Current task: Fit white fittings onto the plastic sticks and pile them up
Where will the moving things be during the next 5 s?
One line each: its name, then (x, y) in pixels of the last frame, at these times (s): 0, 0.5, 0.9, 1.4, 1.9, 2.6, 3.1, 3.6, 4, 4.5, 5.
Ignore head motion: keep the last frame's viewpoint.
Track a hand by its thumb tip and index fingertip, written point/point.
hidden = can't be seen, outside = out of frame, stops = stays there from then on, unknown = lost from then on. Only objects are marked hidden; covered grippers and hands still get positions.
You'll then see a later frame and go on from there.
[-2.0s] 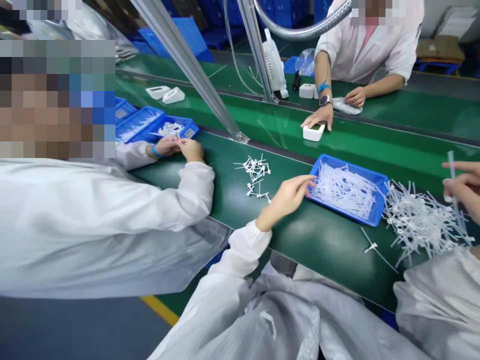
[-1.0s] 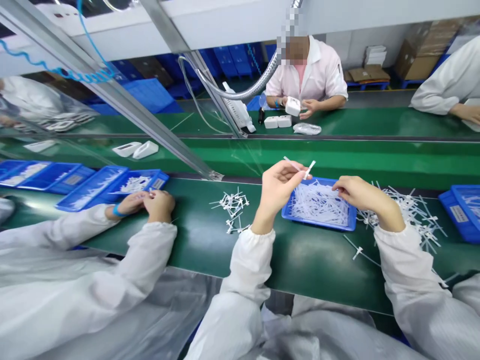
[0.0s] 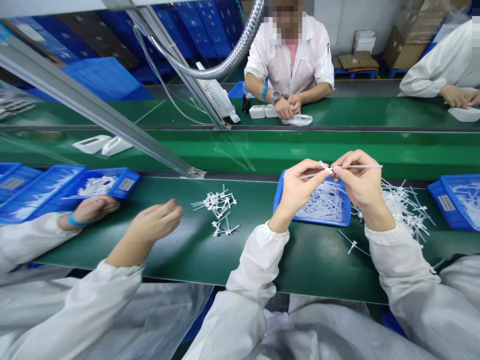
white fitting with short tube: (325, 170) (326, 170) (321, 175) (349, 189) hidden hidden hidden hidden hidden hidden hidden
translucent plastic stick: (359, 167) (356, 167) (356, 172) (376, 163) hidden hidden hidden hidden hidden hidden hidden
white fitting with short tube: hidden hidden hidden hidden (236, 230) (248, 212) (249, 212) (289, 200) (318, 195) stops
translucent plastic stick: hidden hidden hidden hidden hidden hidden hidden (309, 181) (332, 189) (331, 191) (334, 188)
left hand: (332, 172)/(327, 170) (331, 174)/(327, 173) (332, 178)/(326, 178) (278, 207)/(277, 203) (240, 229)/(241, 228) (253, 210)/(254, 206) (245, 212)/(241, 211) (292, 197)/(284, 194) (320, 195)/(312, 189) (323, 197)/(317, 194) (323, 198)/(316, 193)
right hand: (332, 168)/(343, 168) (329, 169)/(342, 172) (328, 179)/(341, 182) (350, 176)/(352, 158) unknown

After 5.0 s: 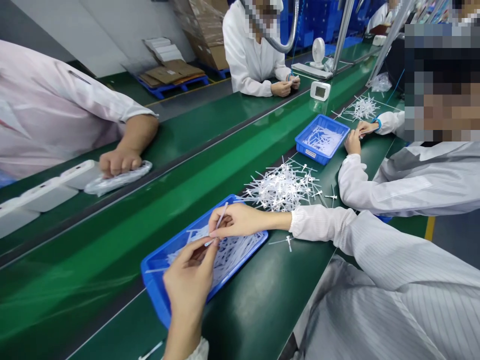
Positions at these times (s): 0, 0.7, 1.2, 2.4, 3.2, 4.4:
white fitting with short tube: hidden hidden hidden (138, 359) outside (135, 265)
left hand: (220, 237)/(213, 237) (213, 241)/(205, 241) (211, 239)/(207, 240) (144, 355)/(144, 339) outside/(25, 353) (138, 266)/(139, 263)
right hand: (208, 242)/(213, 229) (204, 247)/(215, 230) (204, 247)/(217, 228) (279, 169)/(273, 155) unknown

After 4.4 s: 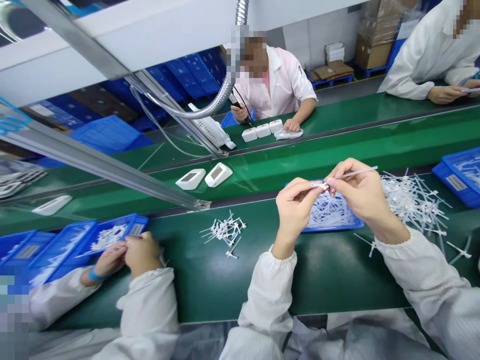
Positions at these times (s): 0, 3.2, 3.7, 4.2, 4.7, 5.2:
white fitting with short tube: (322, 186) (320, 180) (321, 180) (387, 181) hidden hidden
translucent plastic stick: (355, 173) (332, 170) (332, 171) (385, 158) hidden hidden
right hand: (325, 180)/(336, 180) (319, 178)/(324, 176) (319, 178)/(324, 175) (370, 176)/(372, 164) (334, 203)/(337, 202) (340, 200)/(334, 198)

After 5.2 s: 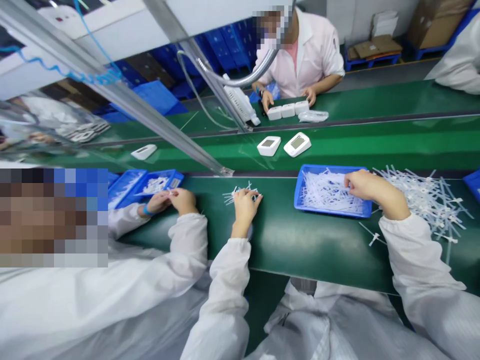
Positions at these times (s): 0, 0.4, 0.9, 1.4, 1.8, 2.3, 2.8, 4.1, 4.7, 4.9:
white fitting with short tube: (253, 195) (274, 174) (336, 163) (342, 166) (344, 168) (338, 171) (340, 172) hidden hidden hidden
translucent plastic stick: hidden (351, 177) (383, 162) (369, 159) (377, 159) (368, 162) (370, 163) hidden hidden hidden
white fitting with short tube: hidden hidden (246, 220) (246, 220) (246, 220) (246, 220) (246, 220) (245, 218) (277, 188) (310, 163)
left hand: (260, 197)/(258, 196) (275, 179)/(273, 177) (343, 167)/(331, 160) (347, 169)/(337, 152) (347, 169)/(348, 166) (342, 172)/(343, 171) (343, 175)/(342, 173) (249, 219)/(246, 216) (274, 185)/(271, 185) (305, 163)/(298, 163)
right hand: (351, 191)/(345, 188) (348, 178)/(344, 179) (353, 175)/(363, 166) (348, 163)/(359, 162) (350, 165)/(361, 162) (339, 172)/(352, 168) (342, 174)/(356, 168) unknown

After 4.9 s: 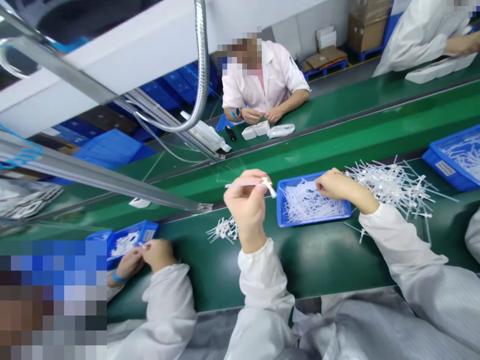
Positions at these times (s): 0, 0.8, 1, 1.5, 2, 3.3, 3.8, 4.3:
white fitting with short tube: (267, 185) (288, 171) (292, 174) (299, 176) (301, 179) (295, 180) hidden hidden
translucent plastic stick: hidden (311, 160) (320, 153) (329, 163) (327, 163) (327, 166) hidden hidden
left hand: (267, 184)/(263, 184) (299, 173)/(294, 164) (303, 174)/(301, 171) (308, 178)/(305, 176) (310, 180)/(307, 178) (311, 178)/(304, 176) (271, 198)/(277, 195) (243, 221)/(241, 220)
right hand: (324, 189)/(322, 192) (309, 169)/(313, 165) (309, 166)/(317, 164) (305, 172)/(315, 169) (304, 171)/(316, 168) (302, 175)/(311, 171) unknown

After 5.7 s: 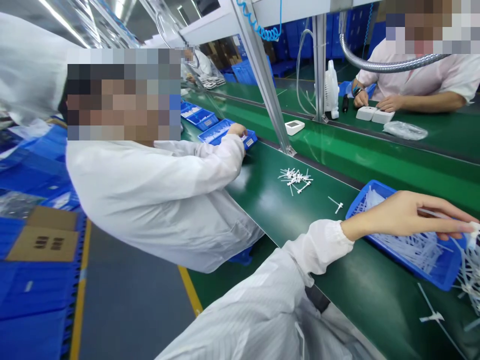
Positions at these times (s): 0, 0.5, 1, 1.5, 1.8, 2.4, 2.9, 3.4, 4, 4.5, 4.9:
white fitting with short tube: (471, 229) (473, 211) (459, 204) (463, 213) (463, 215) (454, 215) (453, 213) (454, 213) stops
left hand: (471, 233)/(479, 235) (468, 217)/(478, 223) (476, 217)/(460, 211) (479, 225)/(466, 216) (477, 226)/(464, 218) (466, 222)/(458, 218) (459, 221)/(454, 218) (463, 222)/(456, 218) (470, 218)/(454, 215) stops

